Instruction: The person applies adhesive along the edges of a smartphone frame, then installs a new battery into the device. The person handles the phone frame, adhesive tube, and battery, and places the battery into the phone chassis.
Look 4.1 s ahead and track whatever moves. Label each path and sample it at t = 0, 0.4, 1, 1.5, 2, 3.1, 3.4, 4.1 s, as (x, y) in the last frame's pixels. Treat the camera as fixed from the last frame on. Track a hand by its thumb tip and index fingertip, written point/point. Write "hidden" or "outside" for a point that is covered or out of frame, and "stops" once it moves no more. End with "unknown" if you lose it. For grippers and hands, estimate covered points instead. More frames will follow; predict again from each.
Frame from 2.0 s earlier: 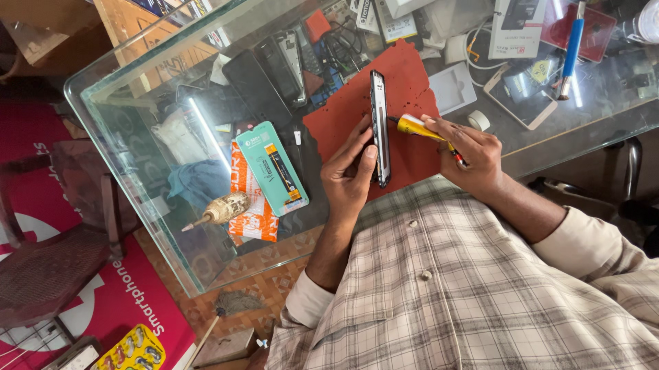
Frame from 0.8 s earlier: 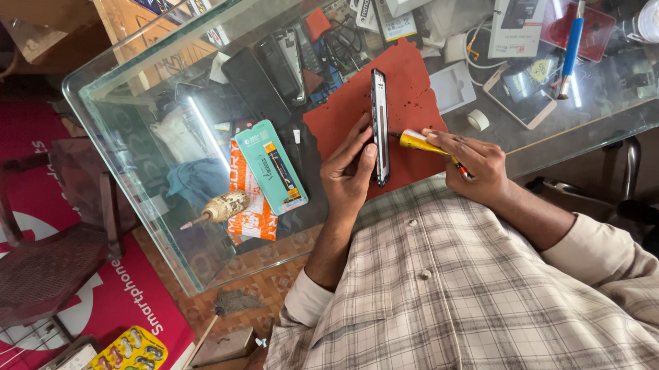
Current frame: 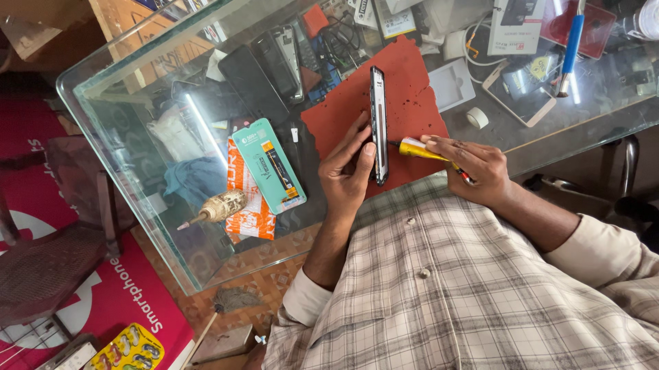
phone frame with silver inner plate: (379, 125) (379, 125) (380, 124) (380, 125) (380, 125) (379, 124) (370, 126) (366, 127)
yellow adhesive tube: (430, 153) (432, 157) (434, 163) (434, 167) (435, 171) (437, 181) (470, 143) (499, 119)
left hand: (370, 146)/(367, 127) (370, 146)/(367, 126) (371, 146)/(369, 126) (372, 146)/(368, 126) (372, 146)/(368, 127) (368, 145)/(363, 124) (349, 147)/(347, 123) (370, 152)/(357, 124)
right hand: (452, 160)/(431, 139) (453, 162)/(432, 144) (455, 166)/(431, 150) (455, 170)/(430, 155) (455, 174)/(432, 161) (457, 180)/(431, 171) (474, 140)/(465, 129) (503, 119)/(493, 105)

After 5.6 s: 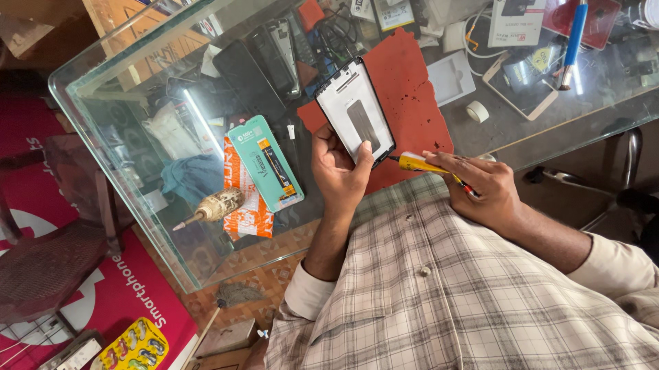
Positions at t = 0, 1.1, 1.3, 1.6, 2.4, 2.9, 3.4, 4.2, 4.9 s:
phone frame with silver inner plate: (356, 115) (356, 115) (356, 114) (356, 115) (354, 114) (349, 113) (365, 124) (375, 124) (354, 129)
yellow adhesive tube: (432, 166) (434, 163) (434, 163) (435, 162) (437, 159) (442, 151) (526, 93) (495, 110) (429, 113)
left hand: (367, 145)/(343, 122) (366, 144)/(343, 122) (367, 144)/(343, 122) (367, 144)/(343, 122) (366, 144)/(342, 122) (362, 141)/(338, 119) (364, 149)/(352, 119) (359, 145)/(327, 100) (336, 204)/(320, 174)
right hand: (445, 173)/(431, 153) (447, 169)/(434, 149) (449, 169)/(435, 149) (449, 168)/(435, 148) (449, 166)/(437, 146) (456, 156)/(446, 136) (528, 91)/(521, 75) (511, 112)/(492, 95) (431, 120)/(423, 103)

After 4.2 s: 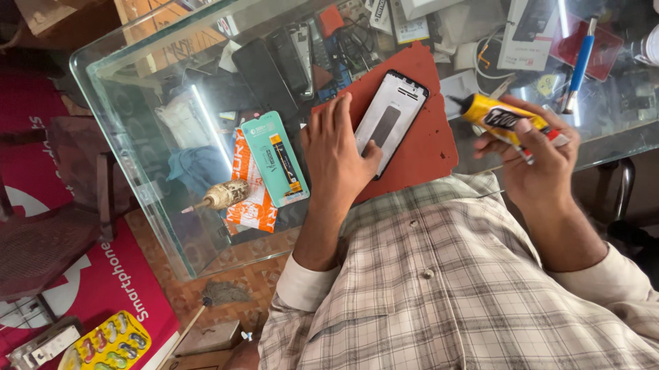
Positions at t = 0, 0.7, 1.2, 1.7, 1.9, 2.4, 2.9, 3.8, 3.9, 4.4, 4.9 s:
phone frame with silver inner plate: (389, 123) (370, 122) stops
yellow adhesive tube: (507, 120) (445, 117) (459, 113) (392, 132) (389, 132) (403, 107) (419, 86) (442, 121) (439, 124) (421, 148) (402, 162)
left hand: (371, 143)/(346, 96) (344, 197)/(329, 169) (311, 182)/(330, 163) (318, 181)/(326, 158) stops
right hand: (522, 123)/(505, 106) (446, 123)/(439, 107) (462, 113)/(453, 102) (406, 132)/(390, 117) (403, 134)/(386, 118) (418, 107)/(403, 94) (436, 86)/(425, 74) (458, 121)/(445, 107) (455, 127)/(442, 112) (434, 149)/(417, 133) (416, 162)/(398, 149)

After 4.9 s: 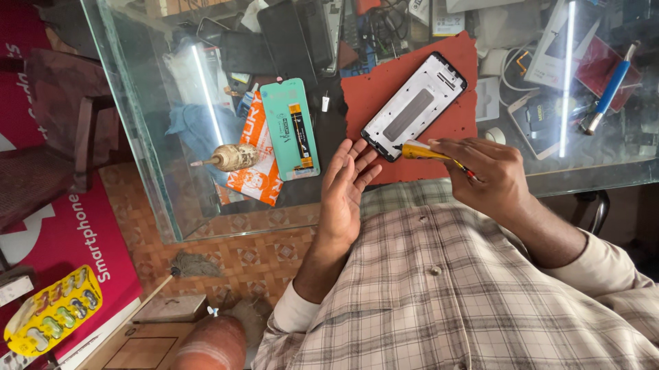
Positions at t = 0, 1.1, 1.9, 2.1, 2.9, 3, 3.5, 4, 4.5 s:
yellow adhesive tube: (433, 155) hidden (378, 179) (314, 181) (350, 188) (364, 190) (377, 197) stops
small white tube cap: (325, 104) (325, 104) (325, 104) (325, 104) (373, 137) (404, 161) (420, 186) stops
left hand: (345, 160)/(350, 139) (343, 168)/(318, 137) (390, 170)/(392, 156) (334, 166)/(332, 162) (371, 168)/(357, 184) (384, 174)/(370, 184) (399, 188)/(384, 186) (401, 185)/(383, 188) (396, 181)/(382, 185)
right hand: (446, 157)/(434, 141) outside (421, 181)/(416, 172) (421, 134)/(421, 126) (376, 141)/(371, 127) (405, 167)/(401, 150) (424, 194)/(422, 178) stops

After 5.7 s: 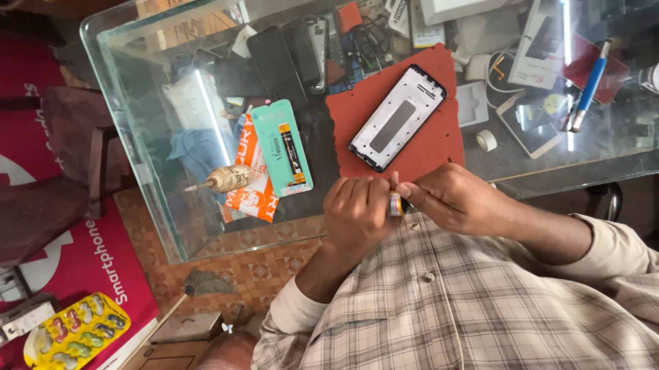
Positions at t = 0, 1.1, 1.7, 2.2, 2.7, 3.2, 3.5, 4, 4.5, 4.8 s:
phone frame with silver inner plate: (397, 118) (397, 118) (397, 118) (397, 118) (397, 118) (397, 118) (397, 118) (397, 118) (392, 111) (395, 101)
yellow adhesive tube: (383, 203) (401, 188) (653, 13) hidden hidden hidden hidden hidden hidden hidden
teal-backed phone screen with orange flex cable: (280, 148) (280, 148) (280, 148) (283, 143) (354, 150) (438, 92) (479, 62) (468, 64) (470, 62) (472, 59)
left hand: (394, 176)/(378, 198) (420, 163)/(403, 189) (341, 144)/(292, 129) (307, 142)/(249, 133) (373, 164)/(321, 125) (335, 161)/(322, 138) (327, 180)/(334, 160) (329, 166)/(349, 152) (350, 155)/(348, 124) (389, 158)/(354, 115)
right hand: (404, 199)/(419, 202) (438, 176)/(454, 213) (605, 24)/(626, 8) (610, 18)/(624, 6) (384, 213)/(370, 140) (478, 120)/(444, 88) (522, 64)/(487, 62) (508, 66)/(466, 61) (510, 61)/(465, 58) (512, 60)/(468, 57)

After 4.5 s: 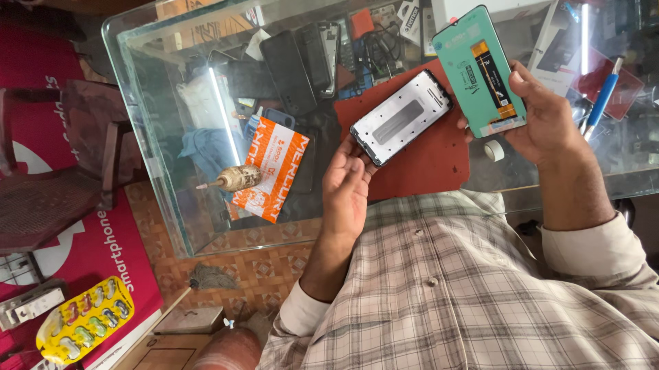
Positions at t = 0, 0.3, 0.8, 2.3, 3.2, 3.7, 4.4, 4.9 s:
phone frame with silver inner plate: (401, 118) (404, 109) (410, 102) (425, 94) (392, 156) (376, 168) (380, 167) (383, 168)
teal-backed phone screen with orange flex cable: (480, 72) (482, 69) (520, 60) (614, 70) (573, 133) (530, 163) (514, 173) (508, 181)
left hand: (358, 160)/(357, 129) (396, 164)/(362, 121) (399, 141)/(372, 112) (423, 129)/(401, 98) (355, 191)/(328, 137) (338, 208)/(308, 152) (345, 210)/(313, 151) (345, 211)/(317, 151)
right hand: (520, 73)/(475, 68) (522, 72)/(478, 67) (569, 72)/(511, 53) (576, 142)/(639, 59) (532, 216)/(562, 106) (520, 232)/(542, 126) (516, 240)/(530, 139) (511, 246)/(518, 140)

